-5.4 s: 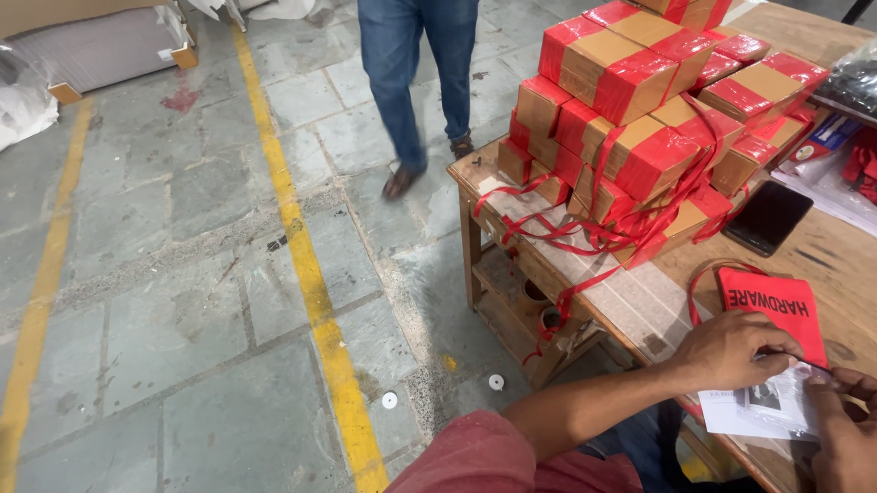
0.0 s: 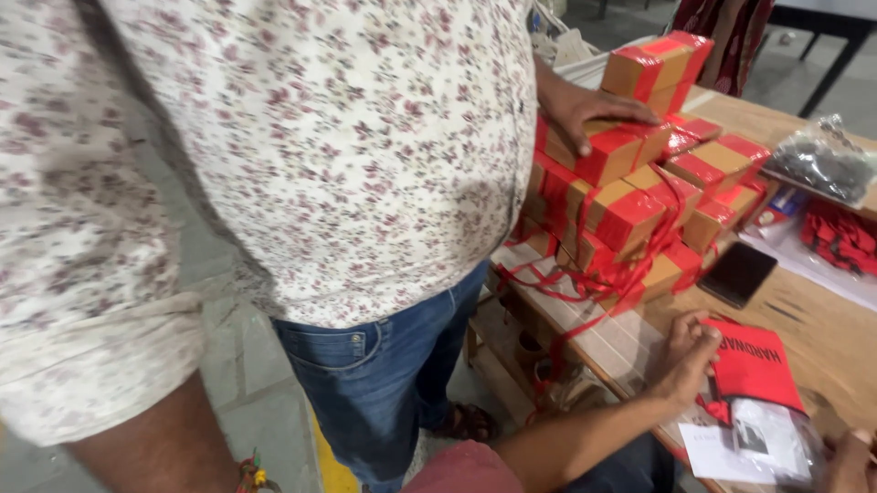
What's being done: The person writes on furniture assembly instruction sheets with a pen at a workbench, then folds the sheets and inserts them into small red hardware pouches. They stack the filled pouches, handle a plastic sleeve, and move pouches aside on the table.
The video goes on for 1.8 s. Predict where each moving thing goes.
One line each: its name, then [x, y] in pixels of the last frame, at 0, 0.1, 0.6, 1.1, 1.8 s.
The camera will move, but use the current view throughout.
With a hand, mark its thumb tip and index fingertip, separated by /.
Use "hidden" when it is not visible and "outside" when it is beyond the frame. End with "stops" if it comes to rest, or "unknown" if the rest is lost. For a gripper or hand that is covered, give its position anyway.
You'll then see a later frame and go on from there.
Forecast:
left hand: [717, 333]/[709, 316] [720, 333]/[712, 316] [714, 335]/[707, 317] [710, 337]/[702, 318] [699, 341]/[696, 325]
right hand: [869, 440]/[876, 428] [859, 457]/[872, 446] [858, 442]/[876, 443] [852, 441]/[866, 443] [848, 447]/[869, 445]

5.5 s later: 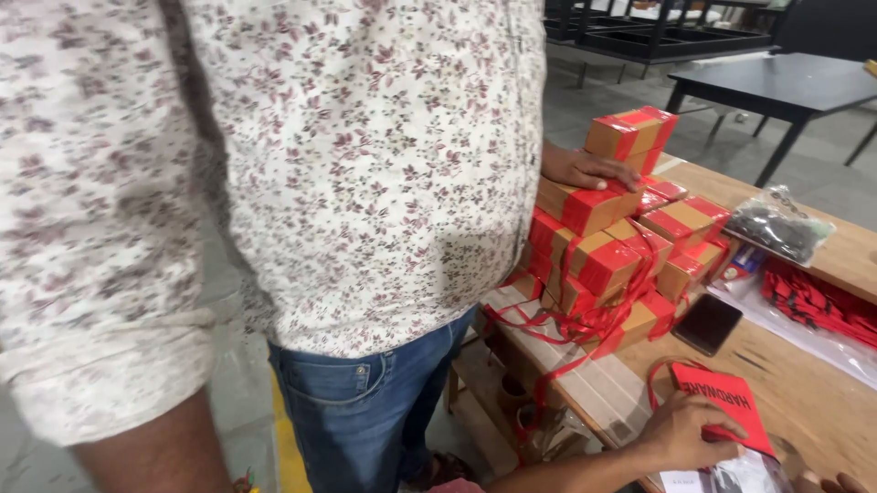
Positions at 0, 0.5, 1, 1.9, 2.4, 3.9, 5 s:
red hardware pouch: [724, 407] [724, 406] [731, 399] [744, 401] [743, 407] [742, 412] [753, 423]
clear plastic packet with folded sheet: [747, 474] [747, 474] [747, 474] [767, 479] [763, 473] stops
left hand: [735, 456]/[732, 442] [738, 448]/[724, 440] [747, 434]/[733, 431] [759, 441]/[748, 432] [763, 457]/[756, 447] [731, 452]/[762, 446] [734, 437]/[756, 440]

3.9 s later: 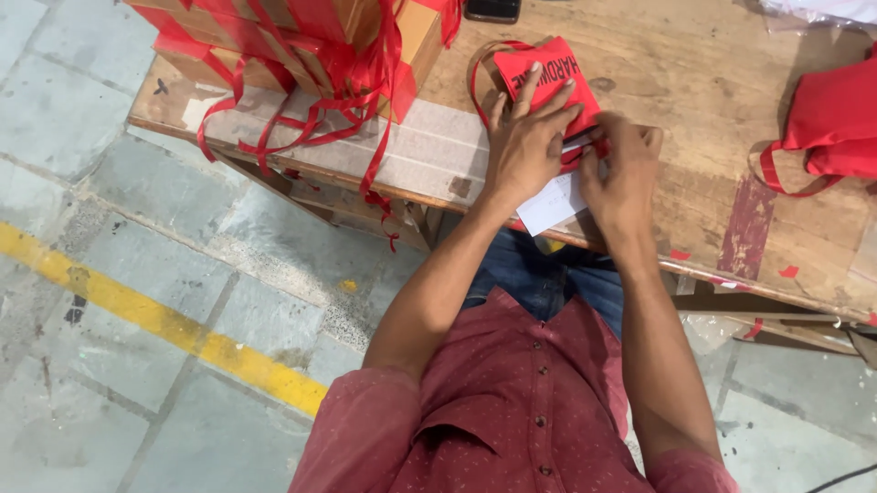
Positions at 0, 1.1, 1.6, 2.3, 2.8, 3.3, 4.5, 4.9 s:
red hardware pouch: [548, 88] [561, 94] [559, 92] [552, 91] [556, 89] [551, 90] [585, 89] [650, 75]
left hand: [554, 136]/[577, 109] [550, 120]/[569, 109] [546, 126]/[566, 112] [548, 146]/[557, 117] [548, 154]/[542, 114] [543, 159]/[538, 119] [555, 147]/[549, 101] [617, 158]/[612, 117]
right hand: [594, 151]/[602, 116] [550, 193]/[561, 162] [580, 163]/[594, 135] [560, 144]/[573, 117] [563, 156]/[555, 141] [583, 134]/[584, 130] [606, 118]/[613, 75] [674, 167]/[778, 82]

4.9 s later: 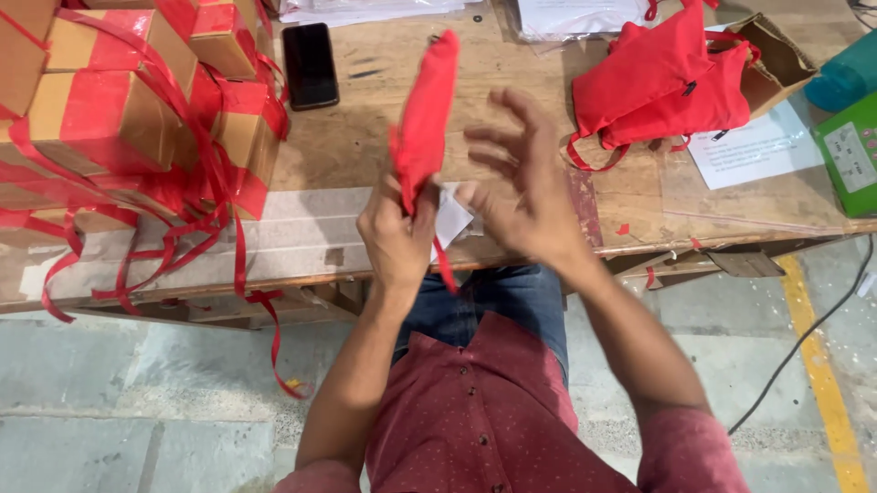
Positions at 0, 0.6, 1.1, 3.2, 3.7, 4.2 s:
red hardware pouch: [426, 116] [648, 64] [610, 82] hidden hidden [587, 126]
white paper slip: [447, 219] [447, 219] [447, 219] [266, 208] [265, 212] [255, 216]
left hand: [435, 188]/[413, 158] [526, 295]/[542, 279] [518, 309]/[530, 294] [276, 248]/[273, 222] [267, 252]/[265, 229] [414, 222]/[416, 183]
right hand: [456, 188]/[493, 102] [603, 84]/[593, 102] [593, 105]/[607, 125] unknown

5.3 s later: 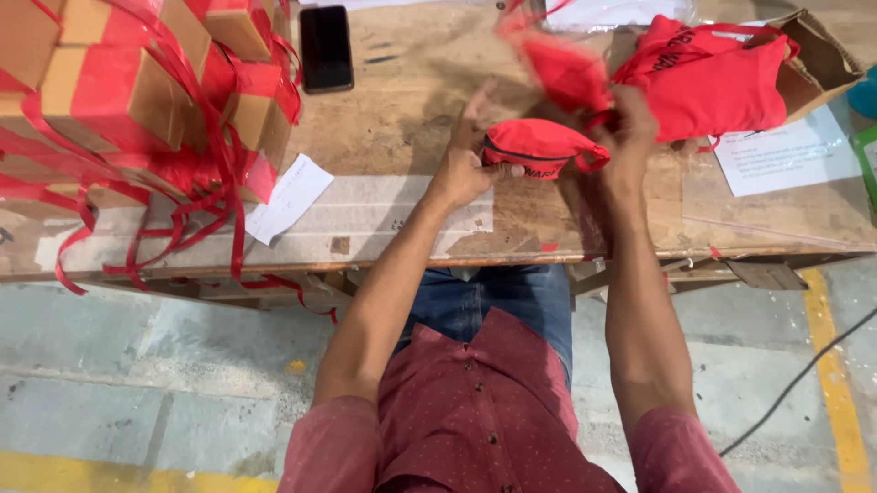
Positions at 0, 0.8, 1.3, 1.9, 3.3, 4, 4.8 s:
red hardware pouch: [537, 145] [523, 135] [547, 183] [540, 178] [542, 180] [545, 188] [555, 193]
red hardware pouch: [562, 68] [529, 83] [544, 148] [537, 142] [540, 148] [542, 156] [550, 165]
red hardware pouch: [713, 89] [698, 78] [570, 99] [525, 103] [535, 116] [530, 127] [540, 138]
red hardware pouch: hidden [684, 50] [684, 50] [691, 53] [542, 85] [496, 108] [535, 114]
red hardware pouch: hidden hidden hidden hidden [672, 29] [506, 78] [567, 74]
left hand: [527, 173]/[522, 129] [516, 162]/[458, 93] [520, 190]/[521, 135] [514, 179]/[509, 132] [517, 172]/[505, 92] [527, 174]/[470, 69] [526, 138]/[534, 101]
right hand: [593, 124]/[595, 94] [682, 103]/[705, 87] [592, 136]/[597, 118] [722, 76]/[760, 61] [680, 63]/[696, 63] [520, 71]/[519, 29] [537, 210]/[534, 92]

